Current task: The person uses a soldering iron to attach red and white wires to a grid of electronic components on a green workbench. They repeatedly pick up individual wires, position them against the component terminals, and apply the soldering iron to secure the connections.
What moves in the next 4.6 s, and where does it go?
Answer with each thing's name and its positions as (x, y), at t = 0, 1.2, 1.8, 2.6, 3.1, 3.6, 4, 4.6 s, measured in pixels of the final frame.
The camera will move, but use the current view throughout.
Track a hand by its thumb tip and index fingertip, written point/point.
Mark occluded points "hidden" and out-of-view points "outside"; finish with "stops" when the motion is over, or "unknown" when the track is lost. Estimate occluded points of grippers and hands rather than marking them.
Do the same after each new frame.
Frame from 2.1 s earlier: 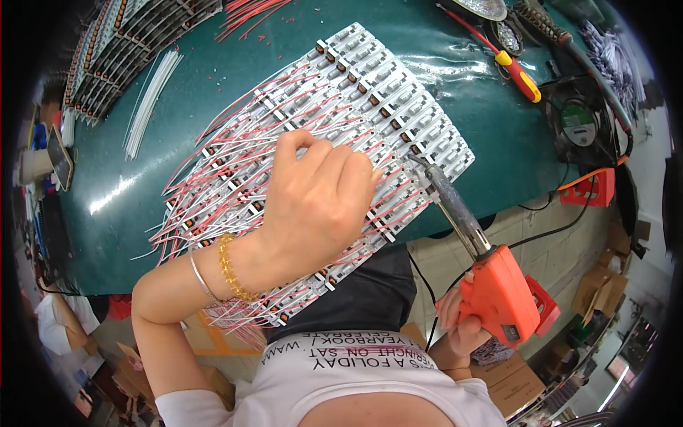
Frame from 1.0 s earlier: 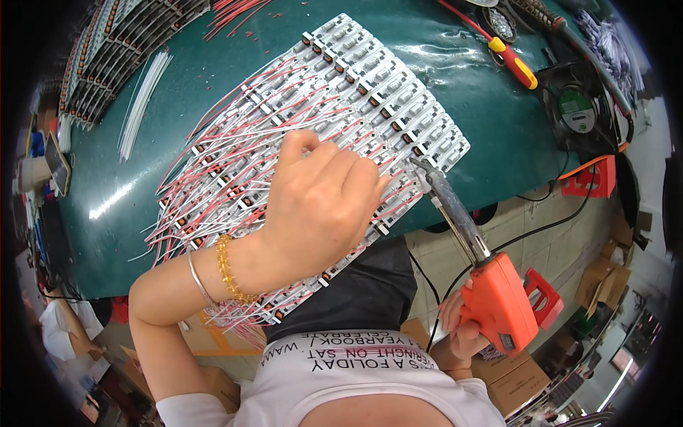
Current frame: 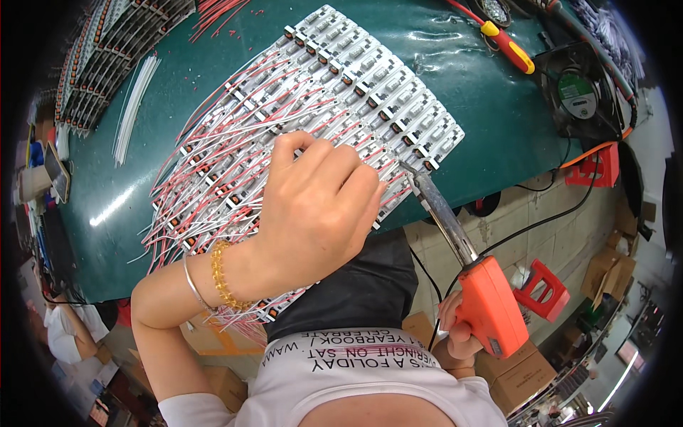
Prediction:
orange soldering gun: (483, 281) (501, 290) (538, 250) (559, 189) (576, 181) (570, 157) (568, 166) (555, 188)
white component panel with many red and white wires: (306, 154) (306, 154) (287, 159) (320, 159) (152, 248) (219, 294) (209, 314) (209, 314)
white component panel: hidden hidden hidden (63, 71) (63, 71) (63, 71) (63, 71) (99, 23)
left hand: (369, 187)/(361, 196) (373, 196)/(370, 202) (382, 198)/(370, 184) (258, 144)/(222, 124) (120, 307)/(120, 296) (200, 316)/(210, 316) (106, 309)/(99, 312) (67, 88)/(68, 107)
right hand: (446, 318)/(441, 308) (466, 340)/(456, 314) (497, 280)/(507, 245) (504, 215)/(530, 187) (518, 197)/(536, 165) (520, 192)/(532, 156) (522, 199)/(535, 169) (511, 218)/(532, 189)

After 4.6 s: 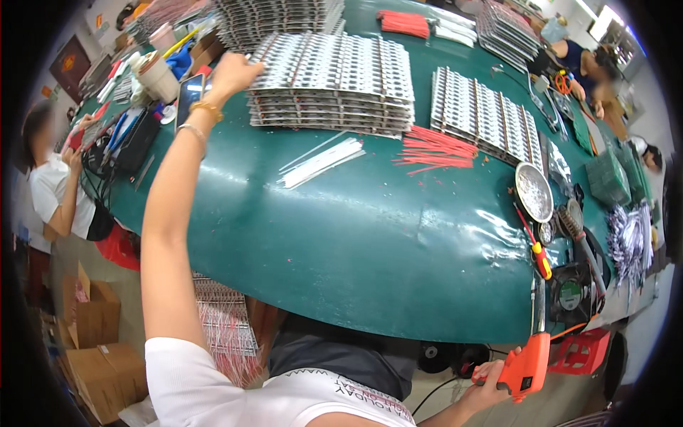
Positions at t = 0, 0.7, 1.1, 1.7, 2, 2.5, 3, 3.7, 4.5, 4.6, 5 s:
orange soldering gun: (535, 348) (543, 370) (536, 356) (531, 347) (503, 314) (499, 353) (442, 321) (450, 327) (442, 355) (452, 354) (455, 347)
white component panel: (335, 62) (428, 254) (450, 261) stops
small bunch of white wires: hidden hidden hidden hidden (318, 150) (341, 225) (344, 232) (344, 233) (339, 243) (339, 243) (348, 233)
left hand: (261, 65)/(245, 77) (358, 280)/(356, 242) (323, 221)/(323, 211) (336, 153)/(330, 148) (324, 149)/(315, 151) (339, 230)/(330, 230) (345, 236)/(336, 234) (344, 235)/(337, 234) (345, 247)/(339, 245) (345, 247)/(339, 245) (342, 237)/(338, 238)
right hand: (501, 361)/(520, 348) (511, 369)/(528, 355) (503, 359)/(519, 343) (492, 358)/(510, 341) (461, 346)/(473, 316) (446, 373)/(468, 336) (395, 357)/(418, 331) (400, 360)/(427, 330) (395, 377)/(401, 378) (397, 377)/(402, 376) (405, 379)/(428, 346)

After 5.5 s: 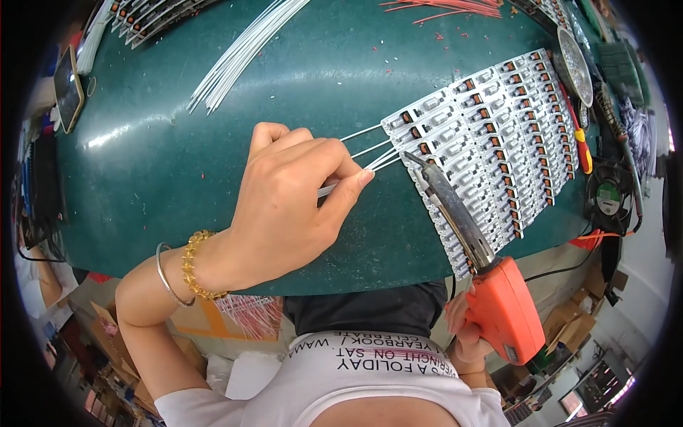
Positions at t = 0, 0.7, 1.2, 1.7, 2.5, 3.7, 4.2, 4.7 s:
orange soldering gun: (498, 284) (521, 289) (504, 289) (513, 290) (496, 294) (520, 298) (509, 301) (509, 306)
small bunch of white wires: (341, 176) (354, 154) (356, 186) (354, 187) (362, 190) (371, 181) (373, 189) (372, 187)
left hand: (358, 177)/(343, 188) (354, 170)/(339, 176) (364, 193)/(349, 204) (364, 192)/(349, 202) (369, 198)/(361, 209) (374, 208)/(376, 199) (373, 213)/(377, 212) (375, 211)/(379, 211)
right hand: (448, 321)/(452, 318) (474, 344)/(480, 278) (458, 328)/(457, 327) (464, 348)/(475, 286) (450, 330)/(453, 330) (488, 352)/(492, 286) (468, 340)/(469, 314) (461, 332)/(458, 337)

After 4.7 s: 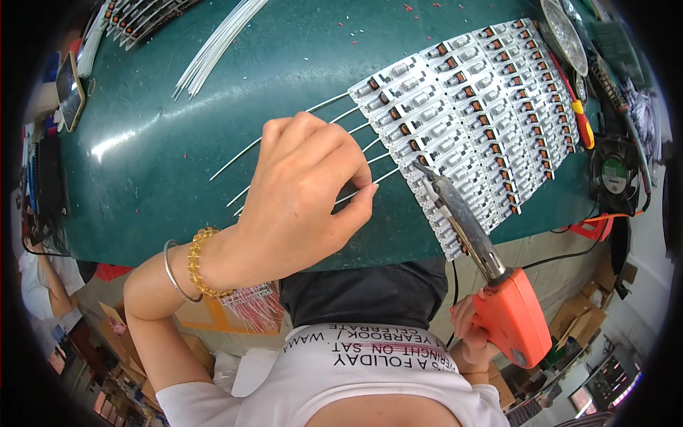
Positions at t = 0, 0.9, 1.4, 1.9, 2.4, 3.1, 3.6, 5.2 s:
orange soldering gun: (510, 292) (538, 265) (537, 270) (516, 298) (504, 297) (518, 300) (501, 302) (510, 314)
small bunch of white wires: (347, 160) (309, 156) stops
small bunch of white wires: hidden (237, 30) (221, 27) (341, 207) (345, 210) (349, 204) (353, 215) hidden
left hand: (353, 187)/(353, 184) (257, 14)/outside (233, 24)/(224, 36) (363, 200)/(359, 201) (366, 205)/(360, 208) (361, 208)/(360, 203) (372, 211)/(371, 211) unknown
right hand: (457, 321)/(455, 326) (511, 309)/(510, 259) (507, 314)/(506, 263) (475, 346)/(485, 283) (453, 324)/(456, 315) (488, 349)/(490, 288) (452, 327)/(459, 320) (454, 335)/(458, 323)

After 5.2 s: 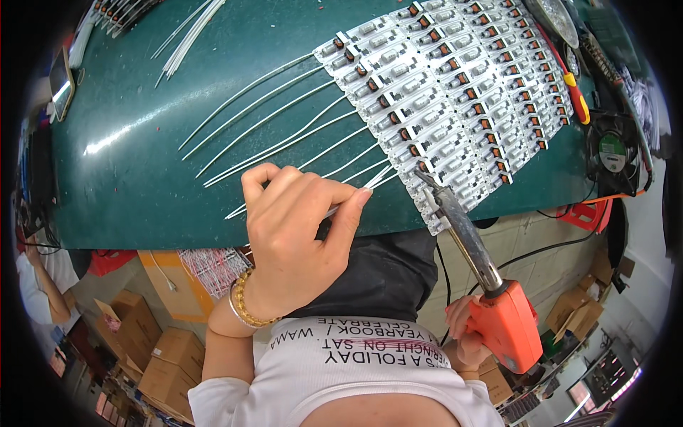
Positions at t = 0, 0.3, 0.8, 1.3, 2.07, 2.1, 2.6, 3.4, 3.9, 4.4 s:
orange soldering gun: (505, 302) (510, 303) (489, 304) (500, 306) (484, 311) (486, 310) (499, 314) (484, 315) (498, 315) (528, 290)
small bunch of white wires: hidden (336, 200) (343, 214) (343, 214) (359, 214) (358, 213) (361, 211) (389, 197) (392, 194) (342, 232)
right hand: (444, 324)/(449, 312) (458, 336)/(464, 297) (447, 337)/(448, 326) (451, 332)/(449, 312) (444, 337)/(446, 335) (442, 337)/(445, 335) (455, 336)/(447, 329) (436, 336)/(444, 324) (452, 342)/(451, 322) (501, 324)/(504, 278)

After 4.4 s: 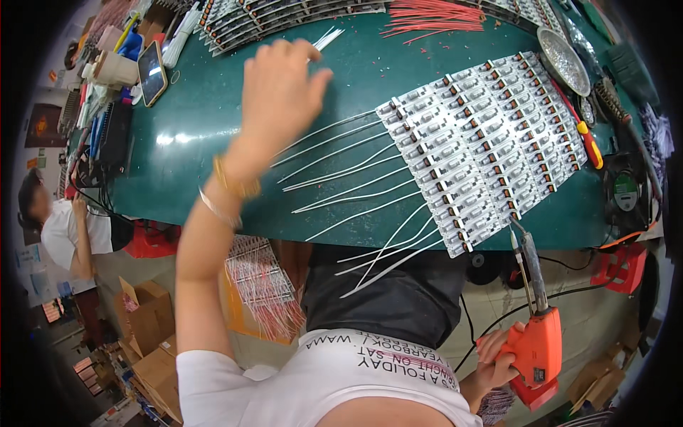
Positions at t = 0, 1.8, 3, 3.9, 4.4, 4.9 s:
orange soldering gun: (541, 328) (504, 365) (534, 295) (548, 294) (546, 242) (520, 248)
small bunch of red wires: hidden hidden (450, 17) (430, 5) (340, 161) (346, 164)
right hand: (511, 358)/(519, 318) (453, 380)/(459, 365) (510, 331)/(516, 290) (516, 331)/(525, 283) (500, 305)/(506, 247) (458, 309)/(486, 266)

